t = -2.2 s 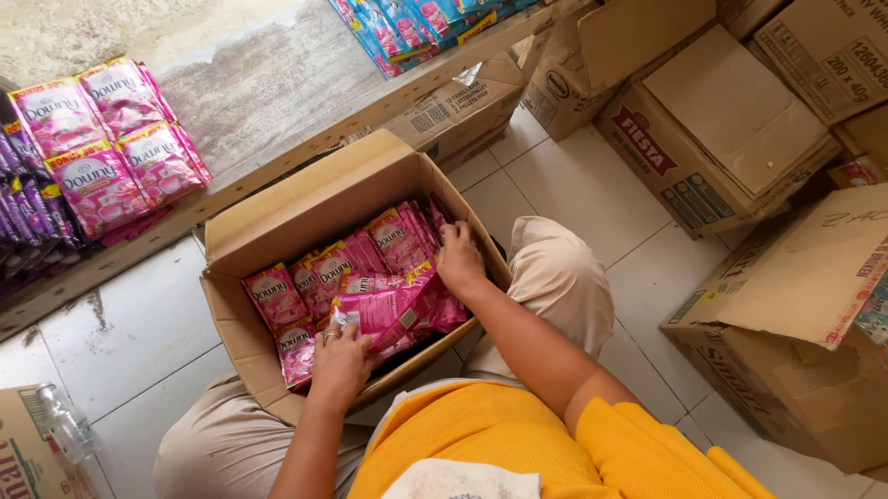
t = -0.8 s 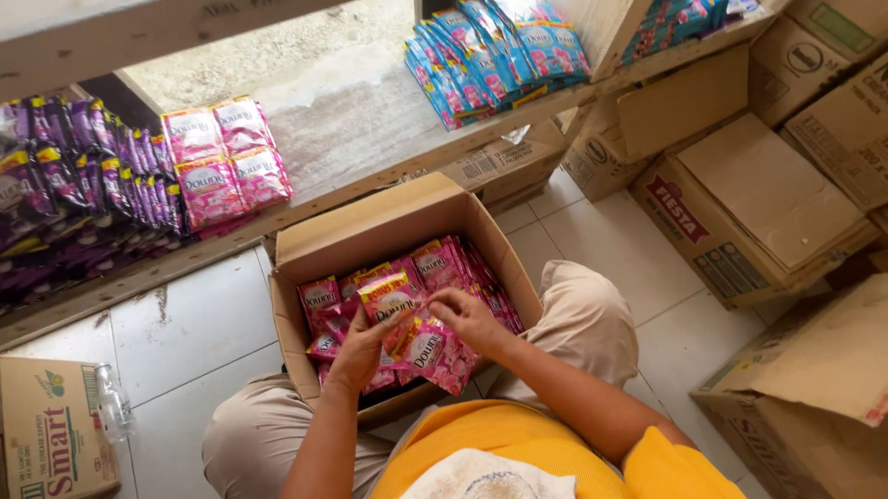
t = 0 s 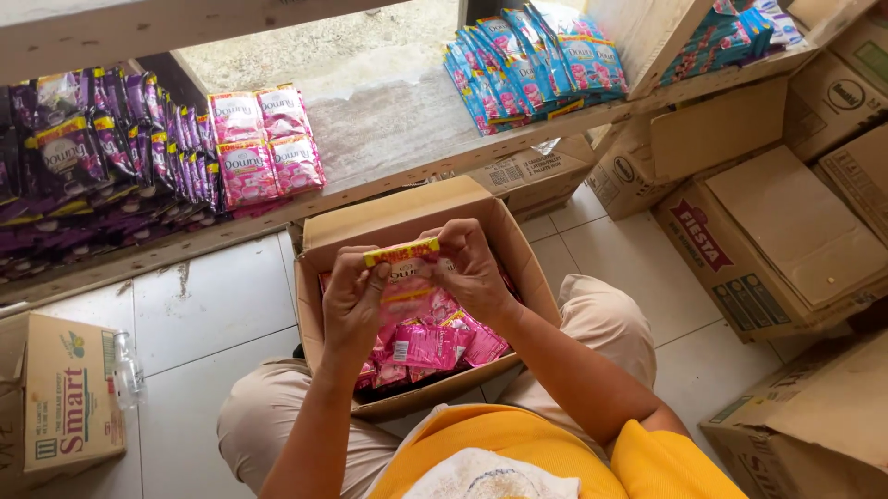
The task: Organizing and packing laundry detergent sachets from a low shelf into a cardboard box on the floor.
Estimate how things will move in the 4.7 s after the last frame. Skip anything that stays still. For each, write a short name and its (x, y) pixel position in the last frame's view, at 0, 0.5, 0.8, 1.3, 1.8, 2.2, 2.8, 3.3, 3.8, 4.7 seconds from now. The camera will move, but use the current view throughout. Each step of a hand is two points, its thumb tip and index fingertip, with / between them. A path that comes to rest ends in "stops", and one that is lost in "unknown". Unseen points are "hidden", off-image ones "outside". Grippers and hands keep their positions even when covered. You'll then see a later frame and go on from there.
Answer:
bunch of pink Downy sachets: (408, 288) (414, 292) (449, 283) (437, 316) (450, 277) (456, 273) (438, 265) (307, 286) (317, 330) (372, 279)
left hand: (388, 268)/(382, 266) (369, 267)/(363, 263) (342, 312)/(348, 311) (362, 285)/(350, 261) (423, 278)/(423, 239) (454, 292)/(455, 249) (436, 294)/(423, 255) (335, 310)/(313, 261) (326, 344)/(321, 316) (383, 303)/(368, 271)
right hand: (425, 272)/(434, 241) (418, 299)/(416, 279) (468, 292)/(467, 266) (507, 310)/(500, 281) (464, 291)/(469, 249) (462, 298)/(469, 263) (437, 269)/(445, 237) (454, 270)/(446, 298) (427, 274)/(425, 256) (405, 275)/(385, 240)

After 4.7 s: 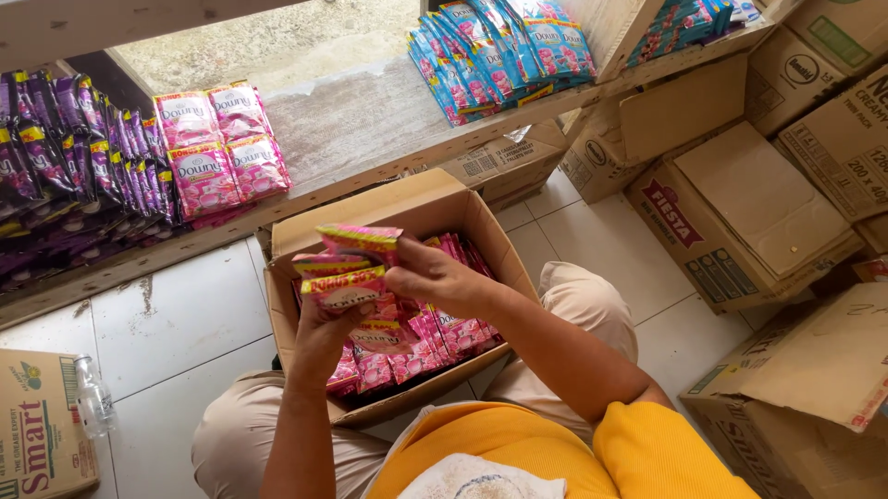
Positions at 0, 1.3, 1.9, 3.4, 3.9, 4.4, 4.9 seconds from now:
bunch of pink Downy sachets: (355, 284) (390, 314) (350, 297) (388, 311) (370, 244) (335, 176) (300, 120)
left hand: (367, 307)/(349, 275) (352, 290)/(362, 276) (325, 300)/(327, 275) (370, 297)/(359, 273) (362, 237)/(342, 205) (328, 171)/(304, 149) (306, 135)/(271, 114)
right hand: (390, 279)/(366, 243) (409, 350)/(407, 275) (425, 295)/(398, 289) (405, 343)/(416, 284) (391, 287)/(399, 221) (347, 205)/(355, 155) (310, 147)/(318, 109)

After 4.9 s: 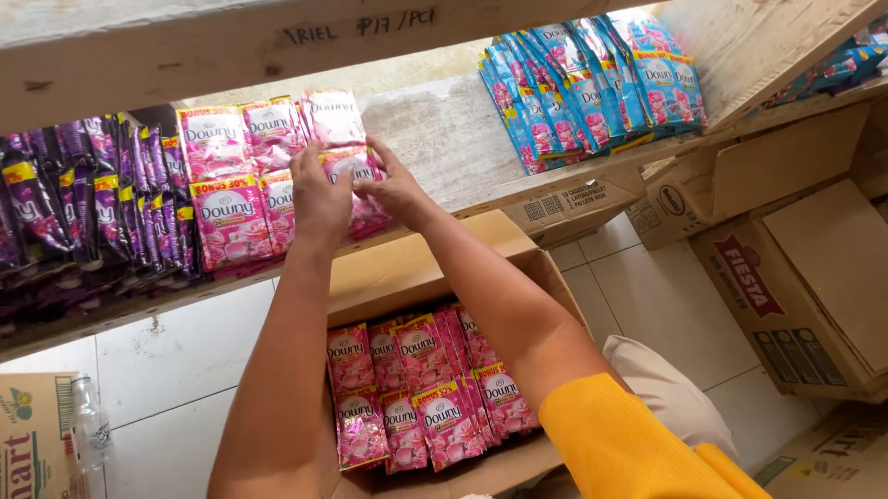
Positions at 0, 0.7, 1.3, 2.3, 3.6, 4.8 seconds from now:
bunch of pink Downy sachets: hidden hidden (431, 391) (434, 360) (410, 417) (368, 380)
left hand: (349, 170)/(310, 141) (345, 225)/(349, 197) (406, 346)/(405, 331) (419, 369)/(416, 371) (402, 385)/(398, 356) (368, 402)/(364, 381)
right hand: (353, 185)/(365, 134) (348, 185)/(359, 142) (411, 337)/(405, 317) (451, 393)/(461, 377) (451, 400)/(457, 403) (492, 348)/(472, 301)

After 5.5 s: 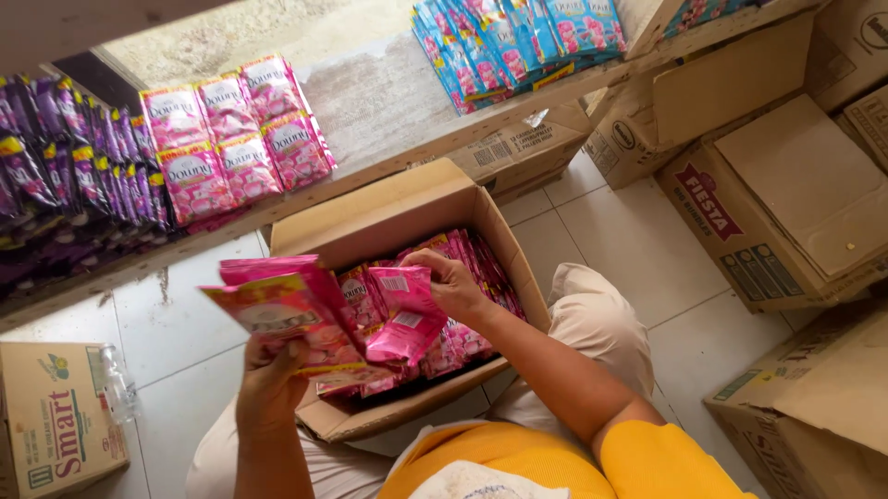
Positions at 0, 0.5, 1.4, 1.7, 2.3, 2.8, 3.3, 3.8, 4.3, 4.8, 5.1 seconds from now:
bunch of pink Downy sachets: (298, 319) (378, 297) (370, 342) (332, 302) (286, 332) (259, 364) (296, 339) (340, 316) (346, 321) (342, 307) (359, 288)
left hand: (295, 348)/(292, 321) (370, 316)/(369, 295) (368, 334)/(361, 313) (334, 293)/(322, 275) (273, 347)/(271, 324) (246, 382)/(247, 339) (273, 340)/(270, 307) (350, 311)/(294, 270) (342, 304)/(329, 284) (309, 271)/(311, 256) (312, 247)/(328, 239)
right hand: (408, 282)/(402, 269) (403, 262)/(395, 252) (398, 297)/(379, 277) (390, 336)/(369, 271) (394, 295)/(380, 251) (405, 318)/(400, 300) (415, 305)/(383, 251) (367, 319)/(381, 241) (369, 320)/(369, 281) (398, 373)/(385, 323) (415, 353)/(408, 308)

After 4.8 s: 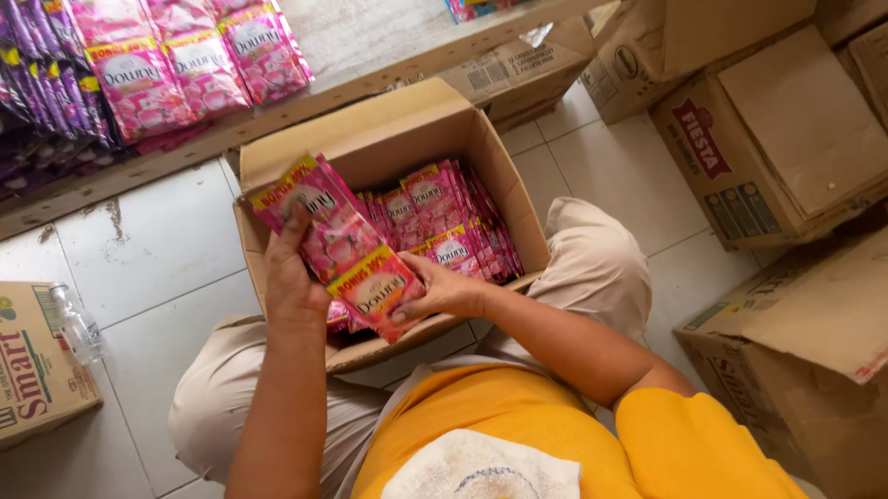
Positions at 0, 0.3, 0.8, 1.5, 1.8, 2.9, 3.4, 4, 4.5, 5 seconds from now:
bunch of pink Downy sachets: (337, 247) (355, 226) (374, 162) (340, 43) (322, 33) (317, 25) stops
bunch of pink Downy sachets: hidden hidden hidden hidden hidden hidden (444, 212) (440, 216) (433, 232) (421, 227)
left hand: (297, 207)/(298, 191) (300, 181)/(316, 172) (329, 115)/(341, 111) (312, 4)/(305, 1) (310, 52)/(295, 22) (372, 185)/(367, 182) (389, 276)/(371, 255) (446, 262)/(434, 255) (424, 255)/(424, 256) (425, 254)/(430, 252)
right hand: (398, 317)/(381, 266) (416, 296)/(405, 250) (422, 223)/(419, 184) (356, 68)/(371, 25) (327, 56)/(341, 17) (377, 187)/(375, 162) (434, 278)/(436, 274) (454, 253)/(458, 222) (440, 256)/(442, 240) (432, 227)/(450, 204)

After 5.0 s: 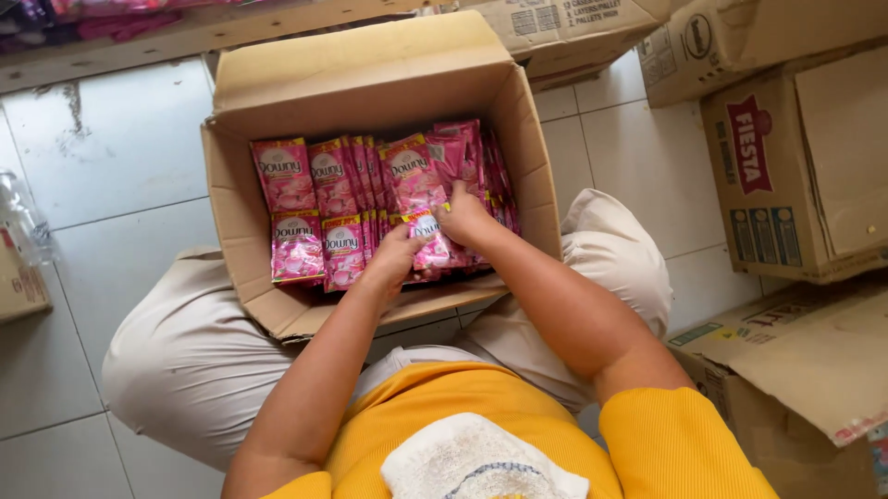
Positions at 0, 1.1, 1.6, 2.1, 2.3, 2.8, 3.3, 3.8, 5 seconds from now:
bunch of pink Downy sachets: (422, 208) (383, 233) (342, 203) (389, 235) (374, 246) (310, 215) (438, 271) (407, 258) (253, 227)
left hand: (422, 237)/(426, 235) (352, 230)/(363, 214) (299, 191)/(291, 172) (371, 253)/(356, 206) (408, 259)/(363, 198) (282, 212)/(254, 207) (456, 353)/(464, 329) (339, 229)/(334, 176) (299, 264)/(283, 250)
right hand: (434, 207)/(458, 183) (395, 225)/(392, 208) (387, 265)/(374, 229) (397, 239)/(405, 222) (392, 257)/(418, 236) (427, 169)/(422, 205) (424, 181)/(402, 178) (420, 244)/(403, 200) (440, 166)/(438, 211)

